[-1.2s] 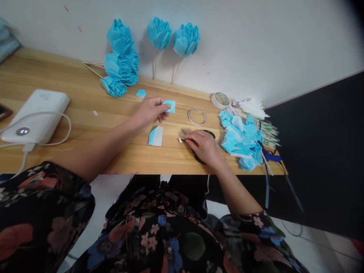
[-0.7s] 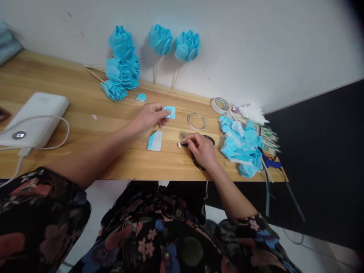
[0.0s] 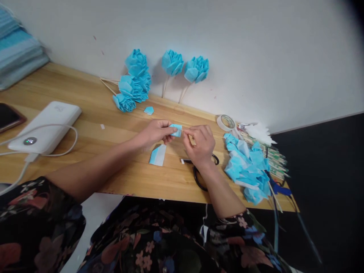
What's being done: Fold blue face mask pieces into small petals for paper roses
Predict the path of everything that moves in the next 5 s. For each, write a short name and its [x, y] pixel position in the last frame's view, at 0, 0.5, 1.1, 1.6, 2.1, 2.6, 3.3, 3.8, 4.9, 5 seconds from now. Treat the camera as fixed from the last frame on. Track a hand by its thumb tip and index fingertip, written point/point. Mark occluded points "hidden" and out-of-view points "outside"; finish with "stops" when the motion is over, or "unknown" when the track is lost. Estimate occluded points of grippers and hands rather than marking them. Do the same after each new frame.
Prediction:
right hand: [186, 132]/[181, 133] [185, 133]/[181, 134] [182, 133]/[177, 133] [181, 134]/[175, 134] [186, 133]/[179, 129] [179, 136]/[179, 125] [181, 135]/[180, 125] [190, 130]/[186, 123] [189, 162]/[180, 159] [186, 164]/[180, 159]

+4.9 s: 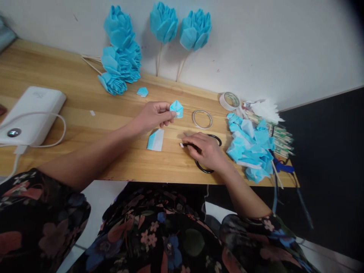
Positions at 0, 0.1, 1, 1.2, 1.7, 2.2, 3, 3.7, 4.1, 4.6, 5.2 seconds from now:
small blue mask piece: [177, 109] [177, 109] [178, 111] [178, 111] [179, 115] [179, 114] [177, 111] [181, 115] stops
small white tape piece: [181, 144] [181, 145] [187, 133] [198, 108] hidden hidden hidden hidden hidden hidden hidden
left hand: [175, 115]/[172, 119] [175, 115]/[172, 118] [176, 116]/[172, 122] [177, 116]/[173, 122] [177, 118]/[173, 126] [177, 118]/[173, 126] [176, 116]/[171, 122] [179, 120]/[171, 125] [179, 122]/[171, 125] [176, 116]/[172, 118] [178, 109]/[172, 117]
right hand: [189, 145]/[180, 143] [186, 147]/[180, 143] [192, 131]/[189, 134] [202, 107]/[197, 110] [189, 112]/[186, 114] [189, 113]/[186, 115] [185, 118]/[177, 114] [181, 119]/[181, 105] [183, 115]/[183, 102] [189, 110]/[184, 103] [181, 118]/[181, 104]

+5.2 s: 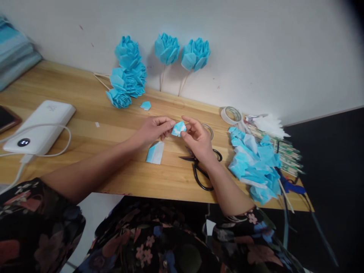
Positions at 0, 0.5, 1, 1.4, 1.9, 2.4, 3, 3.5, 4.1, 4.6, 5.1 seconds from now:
small blue mask piece: [179, 129] [175, 134] [176, 132] [181, 126] [179, 126] [179, 127] [180, 129] [176, 136] [180, 131] [179, 128] [179, 125]
left hand: [178, 124]/[172, 131] [179, 132]/[175, 134] [178, 127]/[173, 129] [178, 123]/[174, 131] [178, 129]/[171, 132] [177, 129]/[171, 133] [177, 129]/[174, 133] [180, 132]/[175, 136] [176, 121]/[176, 127] [175, 129]/[171, 131] [176, 124]/[171, 132]
right hand: [181, 132]/[181, 118] [175, 136]/[174, 121] [177, 136]/[176, 120] [183, 131]/[183, 118] [183, 131]/[181, 119] [183, 132]/[181, 119] [183, 132]/[182, 119] [177, 139]/[177, 120] [184, 130]/[183, 117] [189, 126]/[184, 116] [183, 130]/[183, 117]

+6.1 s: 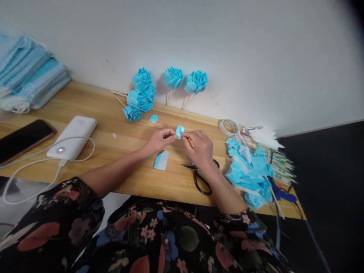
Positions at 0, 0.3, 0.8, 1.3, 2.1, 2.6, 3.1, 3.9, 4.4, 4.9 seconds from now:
small blue mask piece: [180, 132] [179, 132] [178, 135] [178, 135] [182, 135] [180, 137] [181, 135] [167, 126] [163, 121] [158, 123]
left hand: [179, 137]/[175, 140] [178, 137]/[175, 139] [178, 140]/[174, 143] [179, 140]/[175, 144] [180, 137]/[175, 141] [179, 141]/[172, 142] [178, 138]/[174, 138] [161, 127]/[166, 127] [163, 116]/[162, 116] [159, 126]/[163, 123]
right hand: [184, 136]/[180, 137] [183, 138]/[180, 138] [182, 140]/[179, 142] [182, 141]/[180, 143] [185, 139]/[184, 142] [183, 141]/[183, 144] [185, 139]/[182, 141] [189, 135]/[185, 134] [189, 135]/[185, 134] [195, 134]/[190, 130]

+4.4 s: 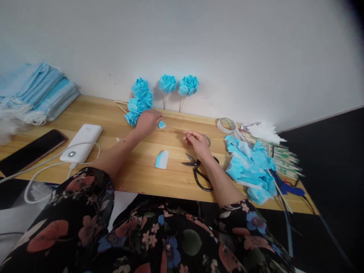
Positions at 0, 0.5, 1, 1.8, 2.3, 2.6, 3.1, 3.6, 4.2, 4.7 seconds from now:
blue and white mask piece: [162, 160] [162, 160] [162, 160] [167, 133] [161, 134] [161, 136] [163, 129] [163, 130] [165, 133] [168, 136]
left hand: [162, 120]/[161, 120] [158, 128]/[162, 125] [159, 153]/[158, 153] [166, 130]/[165, 131] [163, 131]/[161, 131] [164, 131]/[159, 130] [163, 128]/[159, 127] [164, 131]/[161, 126] [167, 134]/[165, 126] [171, 139]/[171, 132]
right hand: [186, 134]/[183, 134] [192, 132]/[187, 129] [207, 134]/[202, 129] [194, 164]/[194, 155] [206, 152]/[204, 154] [185, 142]/[185, 129] [171, 132]/[173, 119] [177, 134]/[177, 120] [179, 132]/[174, 126] [174, 135]/[173, 125]

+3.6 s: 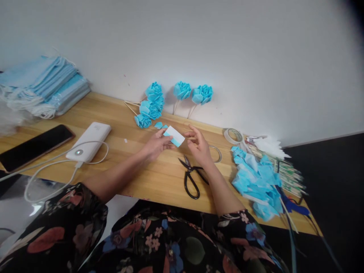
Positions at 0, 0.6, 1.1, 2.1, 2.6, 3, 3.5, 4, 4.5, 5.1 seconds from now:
blue and white mask piece: [175, 136] [176, 139] [179, 142] [175, 136] [178, 136] [178, 138] [182, 138] [182, 144] stops
left hand: [174, 137]/[171, 131] [177, 140]/[175, 132] [182, 146]/[181, 138] [179, 141]/[177, 138] [182, 145]/[180, 140] [182, 146]/[179, 141] [180, 142]/[179, 134] [181, 147]/[175, 149] [181, 144]/[176, 147] [182, 142]/[178, 147]
right hand: [188, 141]/[188, 126] [190, 139]/[185, 133] [184, 142]/[184, 132] [182, 144]/[178, 143] [182, 142]/[182, 142] [181, 144]/[183, 132] [181, 142]/[186, 125] [183, 144]/[183, 132] [185, 143]/[184, 142] [185, 143]/[181, 143]

